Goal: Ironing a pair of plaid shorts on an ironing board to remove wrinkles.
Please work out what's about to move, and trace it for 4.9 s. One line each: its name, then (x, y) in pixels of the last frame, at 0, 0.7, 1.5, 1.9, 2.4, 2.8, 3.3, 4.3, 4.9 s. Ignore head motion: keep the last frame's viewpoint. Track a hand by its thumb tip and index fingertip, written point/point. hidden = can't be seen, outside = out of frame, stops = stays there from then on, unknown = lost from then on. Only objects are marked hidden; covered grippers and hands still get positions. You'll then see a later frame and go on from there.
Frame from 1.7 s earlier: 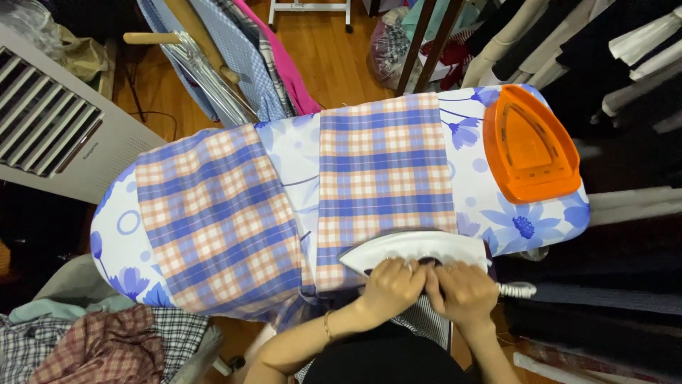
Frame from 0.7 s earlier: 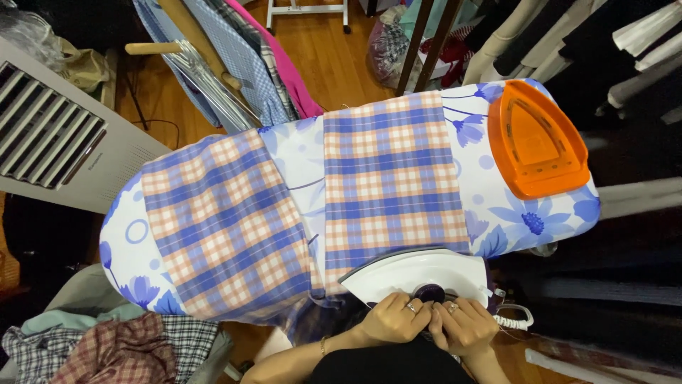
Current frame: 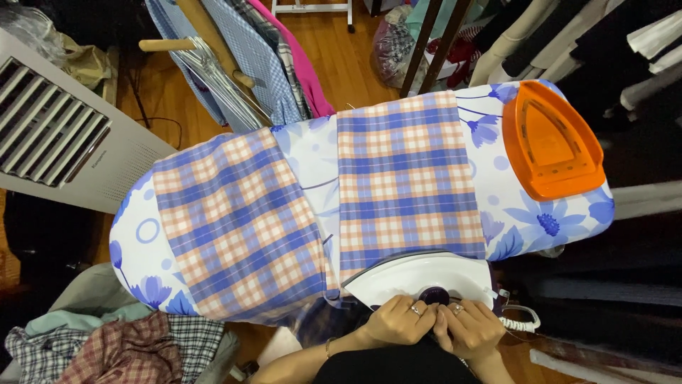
white and purple iron: (426, 286) (424, 274) (421, 234) (417, 226) (410, 227) (405, 199) (290, 235) (257, 244) (219, 164)
left hand: (437, 301)/(423, 315) (419, 282)/(417, 296) (412, 226)/(413, 224) (413, 221)/(411, 216) (333, 266)/(309, 238) (364, 282)/(346, 257) (386, 298)/(387, 277) (226, 310)/(234, 311) (217, 312)/(223, 305)
right hand: (439, 309)/(443, 314) (436, 287)/(436, 289) (424, 216)/(440, 236) (420, 208)/(433, 217) (390, 236)/(414, 213) (386, 202)/(405, 170) (262, 249)/(253, 217) (229, 259)/(220, 242) (189, 167)/(192, 148)

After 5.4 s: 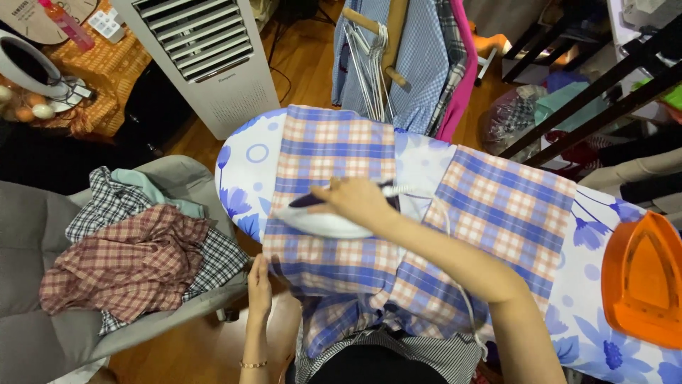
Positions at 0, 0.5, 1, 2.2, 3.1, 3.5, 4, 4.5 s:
white and purple iron: (337, 210) (336, 177) (344, 126) (365, 132) (342, 260) (365, 153) (345, 169) (327, 252)
left hand: (264, 258)/(278, 253) (276, 261)/(281, 268) (268, 258)/(276, 254) (295, 122)/(297, 113) (295, 121)/(295, 112) (267, 186)/(255, 173) (277, 270)/(276, 266) (267, 282)/(272, 277)
right hand: (310, 211)/(313, 184) (308, 173)/(319, 153) (318, 108)/(338, 95) (340, 115)/(360, 107) (318, 268)/(323, 247) (346, 140)/(357, 129) (312, 163)/(328, 145) (296, 272)/(309, 242)

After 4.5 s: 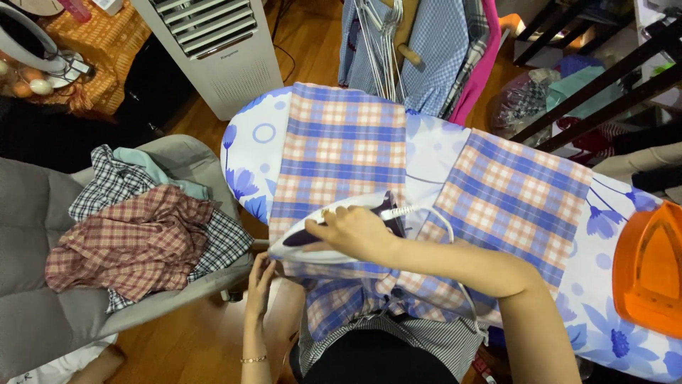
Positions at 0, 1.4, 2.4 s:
white and purple iron: (337, 233) (347, 210) (361, 163)
left hand: (274, 262)/(278, 257) (271, 257)/(279, 254) (254, 239)/(257, 232)
right hand: (305, 252)/(318, 222) (321, 207)/(327, 187) (329, 156)/(349, 133)

